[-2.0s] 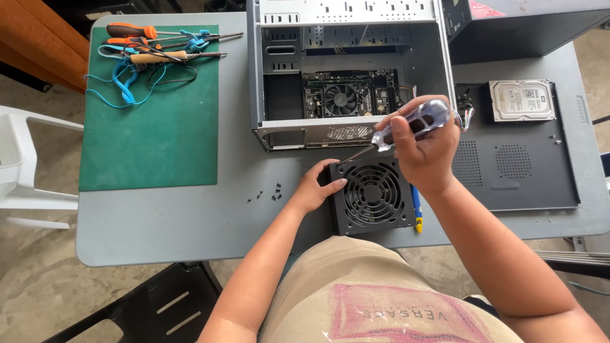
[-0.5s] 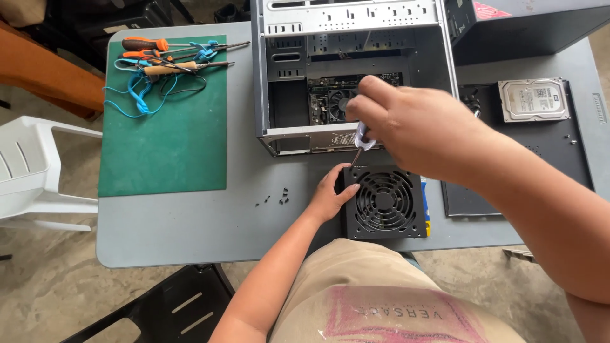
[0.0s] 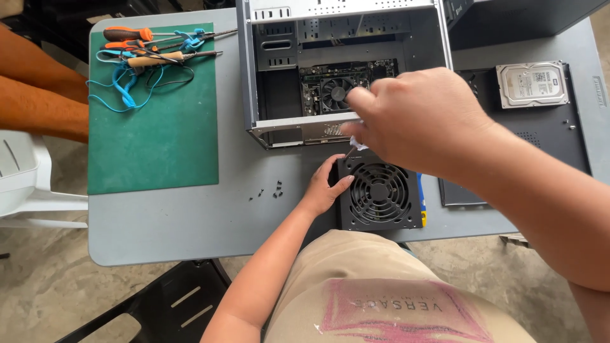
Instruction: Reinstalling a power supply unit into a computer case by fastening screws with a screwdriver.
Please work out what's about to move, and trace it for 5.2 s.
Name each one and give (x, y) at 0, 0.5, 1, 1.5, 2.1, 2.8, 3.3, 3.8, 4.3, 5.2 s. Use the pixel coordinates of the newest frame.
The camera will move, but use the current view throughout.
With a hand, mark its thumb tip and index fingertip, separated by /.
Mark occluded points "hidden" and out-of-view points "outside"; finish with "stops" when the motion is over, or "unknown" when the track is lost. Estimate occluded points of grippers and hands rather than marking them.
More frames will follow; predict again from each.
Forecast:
clear and black handled screwdriver: (359, 139) (363, 135) (375, 134) (369, 137) (369, 141) (377, 140) (380, 153) (393, 137) (375, 139) (366, 134)
left hand: (351, 178)/(344, 157) (350, 178)/(343, 158) (350, 177)/(343, 157) (331, 189)/(327, 167) (245, 201)/(247, 192) (251, 202)/(253, 193) (265, 201)/(274, 197) (320, 210)/(316, 215) (325, 220)/(323, 221) (324, 225)/(322, 223)
right hand: (347, 125)/(386, 118) (390, 122)/(354, 109) (389, 135)/(376, 108) (366, 133)/(385, 121) (366, 135)/(384, 116) (370, 143)/(417, 131) (375, 173)/(369, 142) (362, 149)/(369, 109) (380, 121)/(367, 129) (373, 135)/(365, 113)

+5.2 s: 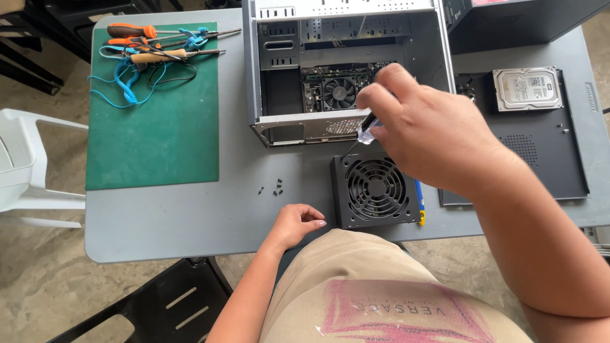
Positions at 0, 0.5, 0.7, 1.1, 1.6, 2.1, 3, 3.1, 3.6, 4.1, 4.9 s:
clear and black handled screwdriver: (369, 129) (385, 128) (388, 127) (382, 135) (392, 139) (426, 146) (516, 186) (518, 189) (478, 201) (454, 208) (444, 212)
small black screw: hidden hidden hidden hidden hidden hidden (398, 244) (398, 246) (382, 237) (350, 258) (347, 271)
left hand: (324, 223)/(322, 221) (348, 218)/(346, 219) (349, 221)/(349, 223) (353, 220)/(351, 222) (353, 220)/(351, 223) (354, 223)/(350, 218) (367, 236)/(353, 225) (367, 237)/(353, 226) (362, 225)/(341, 185) stops
right hand: (375, 129)/(368, 107) (395, 145)/(382, 119) (366, 122)/(415, 106) (370, 129)/(398, 106) (398, 147)/(393, 127) (424, 152)/(441, 133) (546, 179)/(559, 162) (544, 184)/(560, 165) (484, 201)/(522, 189) (461, 204)/(493, 192) (448, 209)/(481, 197)

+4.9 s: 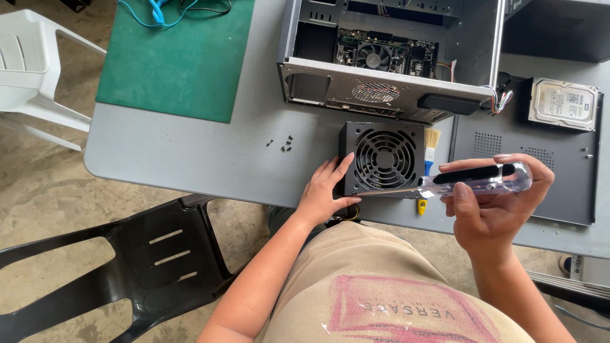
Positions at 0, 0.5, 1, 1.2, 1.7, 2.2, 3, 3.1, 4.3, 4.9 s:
clear and black handled screwdriver: (457, 183) (465, 183) (469, 184) (470, 184) (471, 182) (467, 182) (451, 182) (451, 181) (450, 169) (478, 172)
left hand: (358, 198)/(350, 156) (349, 195)/(351, 190) (351, 198)/(351, 196) (353, 198)/(354, 195) (348, 194)/(348, 195) (349, 194)/(350, 195) (350, 196)/(350, 186) (349, 197)/(350, 186) (352, 194)/(354, 192) (355, 196)/(352, 196)
right hand: (463, 181)/(502, 172) (477, 179)/(516, 171) (479, 183)/(518, 173) (479, 184)/(518, 174) (480, 182)/(520, 172) (475, 181)/(511, 170) (450, 187)/(486, 167) (449, 187)/(484, 167) (448, 174)/(484, 150) (480, 174)/(521, 157)

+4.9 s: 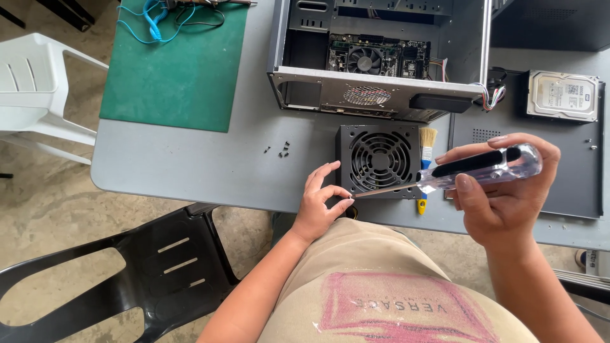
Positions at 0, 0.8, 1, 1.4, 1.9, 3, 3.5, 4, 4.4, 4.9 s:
clear and black handled screwdriver: (461, 172) (484, 173) (485, 173) (486, 174) (454, 175) (393, 190) (377, 191) (374, 198) (373, 207) (375, 195)
small black screw: (353, 196) (357, 201) (358, 201) (360, 202) (354, 197) (345, 195) (335, 186) (332, 188) (336, 190) (339, 183)
left hand: (351, 199)/(348, 199) (355, 201)/(350, 201) (356, 201)/(351, 201) (358, 202)/(352, 201) (353, 205)/(346, 193) (344, 201)/(352, 178) (332, 197)/(352, 178) (328, 199)/(351, 178) (325, 194)/(352, 178) (326, 191)/(352, 178)
right hand: (464, 174)/(503, 156) (496, 169)/(532, 156) (496, 171)/(534, 157) (499, 171)/(534, 158) (458, 175)/(489, 161) (417, 196)/(393, 158) (377, 202)/(387, 167) (389, 215)/(395, 200) (372, 227)/(402, 217) (416, 224)/(402, 200)

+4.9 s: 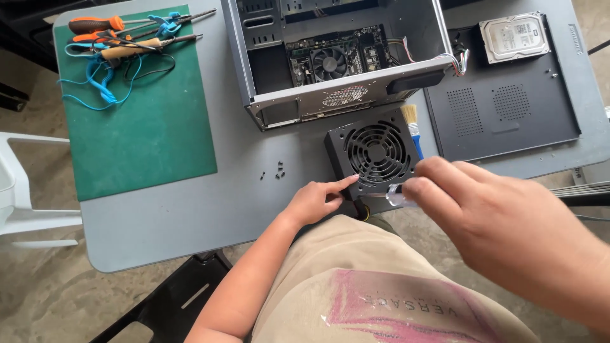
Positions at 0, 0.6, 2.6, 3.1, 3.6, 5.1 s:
clear and black handled screwdriver: (398, 195) (408, 195) (410, 198) (418, 194) (417, 207) (527, 204)
right hand: (448, 211)/(427, 192) (405, 211)/(455, 201) (437, 212)/(431, 190) (425, 207)/(445, 178) (430, 224)/(434, 200) (592, 196)/(589, 188)

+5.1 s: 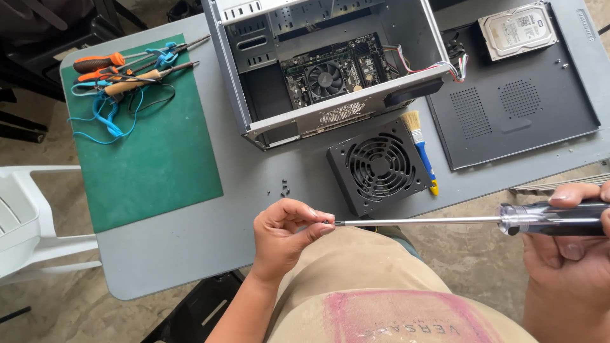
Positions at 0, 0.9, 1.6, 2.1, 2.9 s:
clear and black handled screwdriver: (539, 219) (552, 188) (536, 182) (505, 180) (510, 188)
small black screw: (338, 223) (424, 182) (425, 184) (423, 186) (423, 190)
left hand: (328, 230)/(313, 221) (370, 217)/(367, 175) (365, 211)/(367, 177) (365, 212)/(367, 178) (351, 259)/(353, 258)
right hand: (609, 210)/(605, 200) (607, 178)/(577, 181) (575, 166)/(593, 160) (509, 181)/(525, 148) (514, 194)/(529, 167)

